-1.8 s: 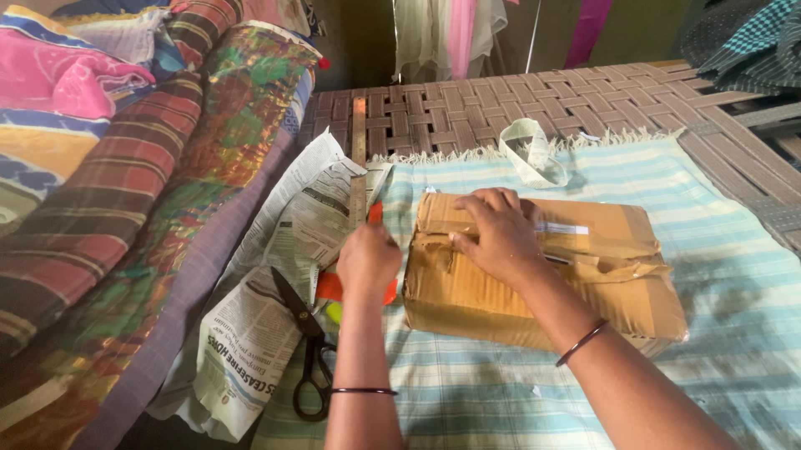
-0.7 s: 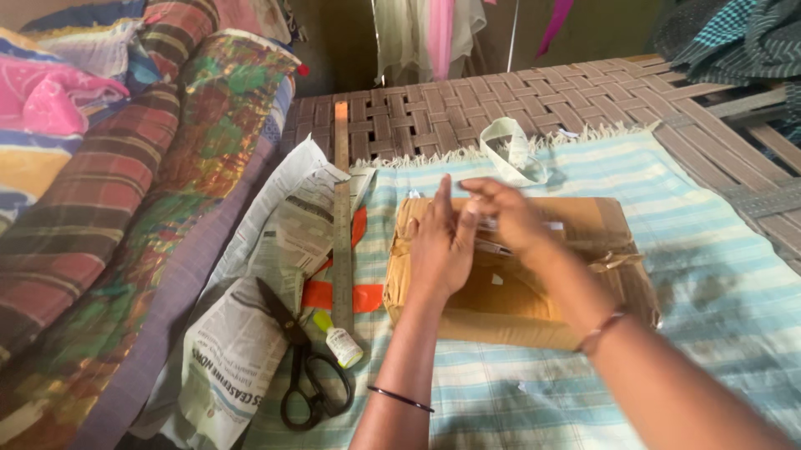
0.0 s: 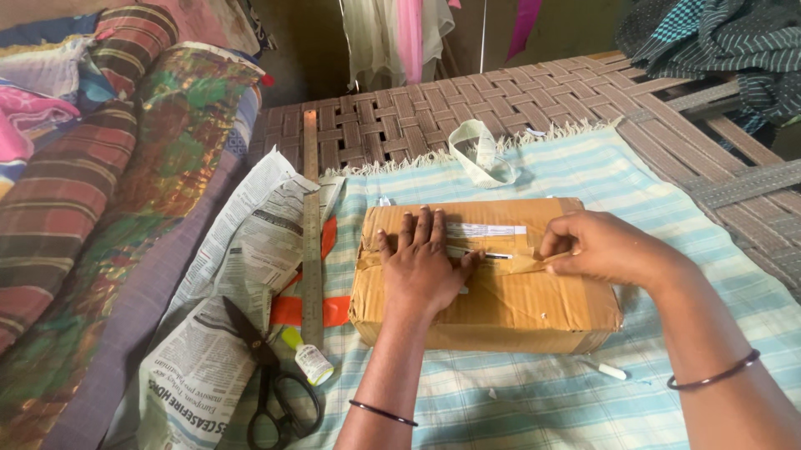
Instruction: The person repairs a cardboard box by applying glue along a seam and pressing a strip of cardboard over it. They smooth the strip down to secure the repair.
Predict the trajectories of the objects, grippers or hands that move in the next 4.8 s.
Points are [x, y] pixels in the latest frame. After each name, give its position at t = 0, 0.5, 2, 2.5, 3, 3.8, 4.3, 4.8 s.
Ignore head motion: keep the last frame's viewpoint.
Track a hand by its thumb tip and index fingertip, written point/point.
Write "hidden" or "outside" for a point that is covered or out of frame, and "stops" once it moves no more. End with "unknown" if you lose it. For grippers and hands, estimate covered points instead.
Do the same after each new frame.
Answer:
brown tape strip with white label: [519, 261] [507, 242] [506, 226] [515, 210] [529, 205] [566, 180] [555, 181] [676, 143]
left hand: [477, 251]/[434, 209] [467, 264]/[457, 190] [470, 244]/[469, 235] [464, 239]/[461, 241] [505, 244]/[506, 228] [435, 220]/[425, 201] [469, 258]/[423, 176] [414, 248]/[386, 179]
right hand: [540, 270]/[544, 257] [541, 229]/[540, 227] [530, 242]/[528, 206] [520, 204]/[515, 207] [521, 208]/[521, 211] [597, 170]/[603, 159] [599, 165]/[604, 151] [737, 151]/[739, 150]

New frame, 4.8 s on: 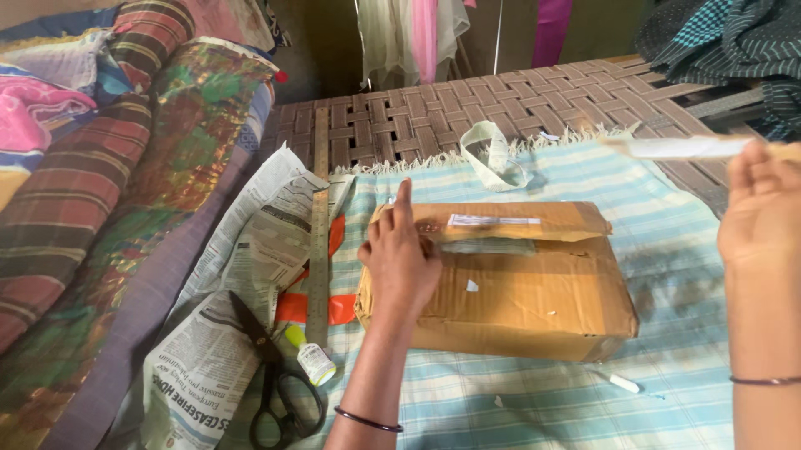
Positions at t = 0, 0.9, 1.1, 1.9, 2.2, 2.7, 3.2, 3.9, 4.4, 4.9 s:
brown tape strip with white label: [701, 148] [663, 212] stops
left hand: [424, 249]/[398, 178] [413, 245]/[400, 243] [420, 244]/[414, 239] [390, 252]/[385, 239] [388, 261]/[377, 248] [435, 238]/[438, 229] [452, 248]/[436, 212] [451, 257]/[461, 238] [446, 251]/[449, 228] [448, 254]/[452, 231]
right hand: [766, 156]/[768, 156] [479, 279]/[470, 268] [481, 282]/[465, 272] [469, 292]/[458, 267] [463, 306]/[453, 267] [454, 337]/[456, 265] [458, 347]/[476, 284] [569, 281]/[586, 273] [536, 268]/[537, 233] [526, 262]/[523, 234]

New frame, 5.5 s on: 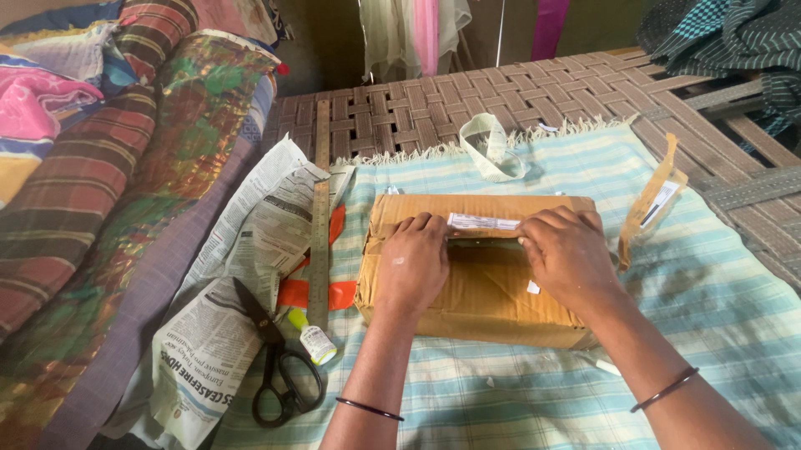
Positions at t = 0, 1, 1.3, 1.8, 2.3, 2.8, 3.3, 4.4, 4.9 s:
brown cardboard box: [488, 267] [493, 263] stops
small white glue bottle: [317, 344] [317, 344] [317, 344] [317, 344] [322, 329] [415, 264] [493, 250] [514, 239] [504, 229]
neon yellow-green bottle cap: [298, 319] [298, 319] [298, 319] [298, 319] [313, 315] [379, 234] [453, 234] [495, 345] [495, 345]
left hand: [439, 238]/[441, 233] [443, 249]/[444, 236] [445, 242]/[445, 231] [337, 269]/[336, 261] [323, 303]/[318, 300] [384, 238]/[396, 226] [457, 241]/[467, 218] [447, 240]/[446, 229] [409, 243]/[365, 200]
right hand: [525, 243]/[526, 235] [519, 246]/[520, 232] [456, 302]/[468, 239] [444, 303]/[454, 238] [331, 366]/[318, 339] [439, 286]/[428, 241] [502, 271]/[497, 237] [510, 246]/[506, 222] [511, 238]/[507, 220]

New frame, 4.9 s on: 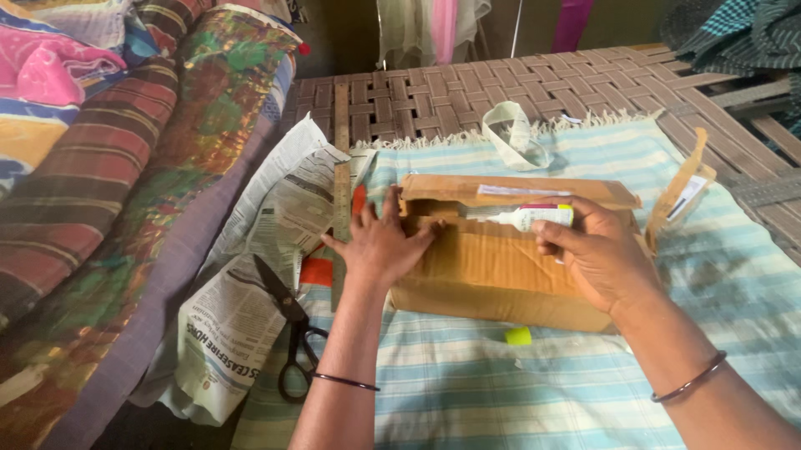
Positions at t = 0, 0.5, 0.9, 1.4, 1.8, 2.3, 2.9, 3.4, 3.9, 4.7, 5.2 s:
brown cardboard box: [521, 251] [534, 250] [537, 248] [537, 249] [538, 249] [539, 249] [538, 247] [539, 247] [539, 249] [525, 250] [522, 247]
small white glue bottle: [541, 217] [474, 198] [447, 194] [439, 199] [445, 191] [462, 178] [435, 187] [435, 188] [442, 187] [480, 185] [504, 187]
left hand: [434, 230]/[389, 184] [431, 236]/[422, 189] [414, 227]/[418, 192] [406, 232]/[418, 195] [406, 213]/[421, 197] [410, 207]/[423, 200] [415, 223]/[417, 193] [416, 224]/[419, 194] [417, 225]/[419, 197] [410, 224]/[414, 197] [413, 218]/[414, 192]
right hand: [542, 228]/[539, 209] [475, 198]/[476, 200] [442, 194]/[449, 194] [433, 199]/[447, 200] [444, 185]/[445, 189] [454, 179]/[461, 179] [427, 188]/[446, 186] [429, 188]/[446, 187] [436, 188]/[454, 189] [472, 185]/[480, 187] [497, 186]/[500, 182]

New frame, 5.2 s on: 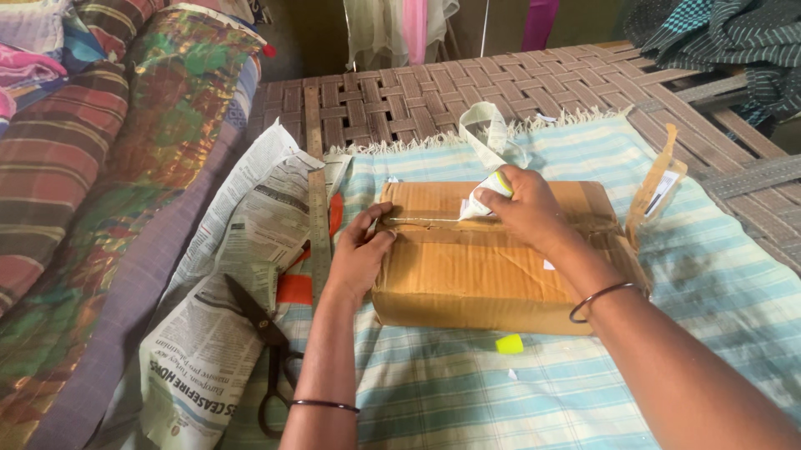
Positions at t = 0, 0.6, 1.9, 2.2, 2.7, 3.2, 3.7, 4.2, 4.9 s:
small white glue bottle: [486, 196] [484, 200] [570, 205] [590, 203] [622, 200] [647, 201] [655, 200] [570, 200] [438, 206]
left hand: [394, 231]/[394, 203] [444, 242]/[425, 206] [441, 243]/[425, 208] [440, 240]/[426, 207] [441, 243]/[425, 207] [440, 244]/[425, 209] [442, 244]/[426, 209] [440, 252]/[431, 209] [395, 235]/[387, 187]
right hand: [479, 195]/[481, 189] [475, 197]/[482, 197] [558, 204]/[561, 197] [579, 200]/[580, 196] [608, 199]/[611, 196] [632, 197]/[634, 188] [645, 194]/[643, 191] [571, 193]/[568, 197] [428, 201]/[441, 204]

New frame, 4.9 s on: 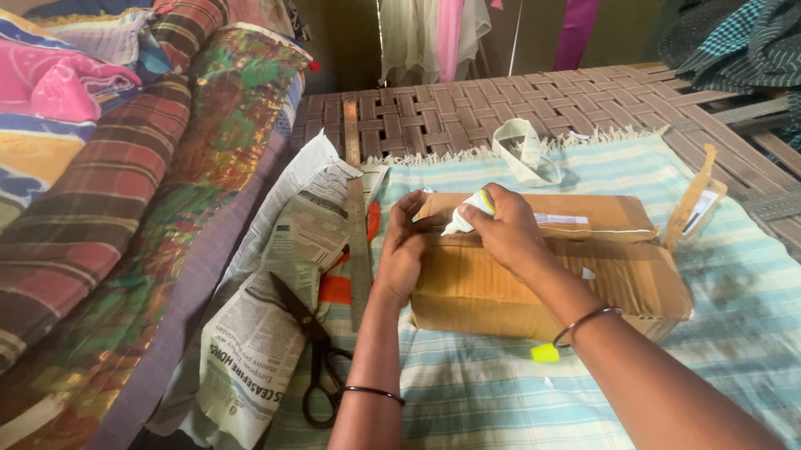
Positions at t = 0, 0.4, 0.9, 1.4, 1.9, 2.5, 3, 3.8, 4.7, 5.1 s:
small white glue bottle: [469, 212] [472, 217] [459, 219] [488, 233] [494, 235] [495, 233] [510, 226] [473, 224] [449, 222] [470, 219]
left hand: [426, 239]/[420, 193] [429, 251]/[425, 199] [421, 253]/[431, 213] [437, 234]/[434, 216] [427, 253]/[435, 220] [442, 226]/[445, 212] [436, 226]/[439, 218] [432, 223]/[430, 224] stops
right hand: [460, 207]/[472, 210] [464, 213]/[470, 216] [453, 215]/[466, 217] [477, 232]/[491, 232] [482, 232]/[492, 229] [483, 228]/[495, 224] [499, 222]/[513, 224] [462, 219]/[478, 219] [439, 222]/[445, 215] [458, 217]/[468, 215]

